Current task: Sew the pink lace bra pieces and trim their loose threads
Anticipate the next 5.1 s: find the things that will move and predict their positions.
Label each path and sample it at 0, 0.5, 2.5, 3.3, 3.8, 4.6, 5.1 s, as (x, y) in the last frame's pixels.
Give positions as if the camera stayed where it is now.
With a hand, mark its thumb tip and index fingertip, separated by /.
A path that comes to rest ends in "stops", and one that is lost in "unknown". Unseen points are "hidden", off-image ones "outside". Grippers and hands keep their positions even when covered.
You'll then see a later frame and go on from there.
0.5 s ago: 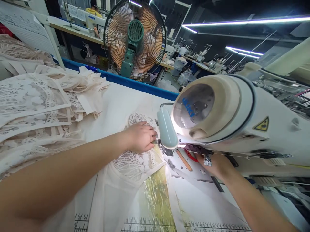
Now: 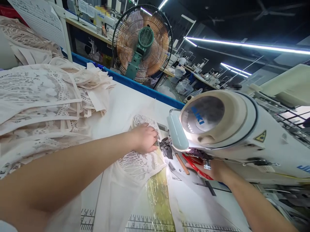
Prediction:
pink lace bra piece: (138, 158) (138, 157) (133, 121) stops
red and yellow handled scissors: (190, 160) (190, 162) (206, 162) stops

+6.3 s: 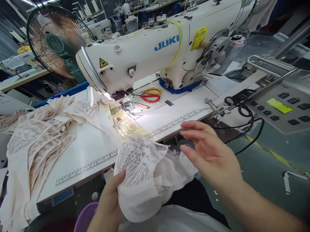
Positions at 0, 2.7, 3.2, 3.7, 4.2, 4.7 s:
pink lace bra piece: (148, 177) (157, 186) (152, 186) (150, 184) (134, 180) (88, 172)
right hand: (181, 147)/(178, 138) (168, 158)/(163, 139) (165, 163)/(162, 147) (160, 151)/(157, 137) (149, 133)/(152, 120) (116, 115)/(124, 101)

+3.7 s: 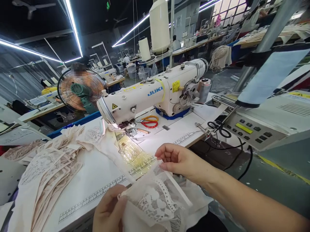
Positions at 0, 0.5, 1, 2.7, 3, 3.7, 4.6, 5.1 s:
pink lace bra piece: (156, 201) (142, 194) (109, 184) (133, 165) (130, 172) (128, 172) (137, 171) (135, 169)
left hand: (125, 193)/(123, 191) (116, 181)/(116, 182) (86, 173)/(86, 174) (117, 176)/(123, 170) (108, 186)/(119, 179) (128, 158)/(132, 148) (124, 157)/(125, 156) (117, 162)/(112, 168)
right hand: (160, 169)/(158, 158) (151, 154)/(152, 144) (129, 142)/(133, 132) unknown

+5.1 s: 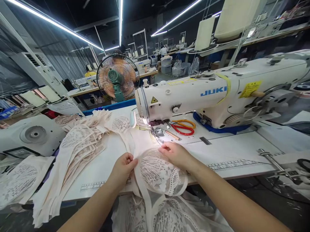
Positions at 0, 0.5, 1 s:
pink lace bra piece: (157, 174) (158, 175) (165, 178)
left hand: (140, 159)/(132, 163) (151, 158)/(150, 165) (157, 157)/(155, 164)
right hand: (158, 149)/(163, 153) (158, 151)/(168, 155) (159, 154)/(168, 156)

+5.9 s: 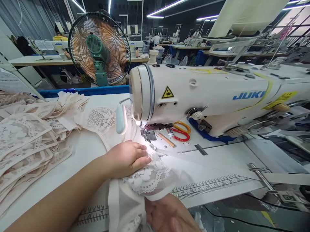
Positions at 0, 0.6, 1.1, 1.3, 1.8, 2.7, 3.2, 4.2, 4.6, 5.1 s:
pink lace bra piece: (141, 180) (138, 170) (137, 167) (137, 166) (132, 163) (127, 180) (123, 179) (120, 170) (120, 163) (119, 158)
left hand: (150, 159)/(149, 160) (147, 157)/(146, 151) (148, 156)/(144, 146) (149, 156)/(143, 146) (144, 159)/(140, 139) (146, 181)/(143, 173) (142, 160)/(145, 163) (138, 151)/(143, 151) (135, 143)/(141, 144) (134, 138)/(141, 138)
right hand: (179, 219)/(138, 197) (148, 192)/(120, 173) (142, 188)/(121, 168) (142, 186)/(122, 163) (137, 188)/(120, 163) (161, 168)/(161, 177) (153, 159)/(154, 167) (155, 162)/(144, 153) (159, 162)/(145, 154) (161, 164)/(145, 153)

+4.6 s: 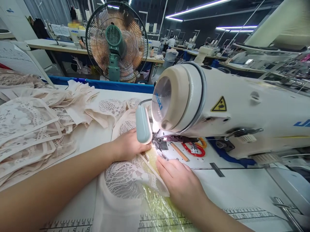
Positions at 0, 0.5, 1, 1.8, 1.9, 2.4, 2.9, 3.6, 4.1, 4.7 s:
pink lace bra piece: (126, 169) (126, 163) (127, 163) (124, 168) (126, 175) (133, 177) (136, 180) (148, 177) (145, 193) (152, 185)
left hand: (146, 149)/(151, 151) (145, 142)/(152, 144) (144, 142)/(149, 141) (148, 151)/(153, 151) (148, 167)/(152, 165) (147, 141)/(137, 142) (136, 136)/(132, 138) (126, 191)/(130, 191) (139, 191)/(145, 184) (157, 200)/(153, 183)
right hand: (171, 176)/(156, 163) (173, 179)/(156, 162) (171, 177)/(156, 162) (166, 170)/(156, 165) (171, 169)/(160, 165) (153, 199)/(148, 186) (146, 192)/(162, 202) (162, 182)/(180, 195) outside/(161, 225) (152, 218)/outside

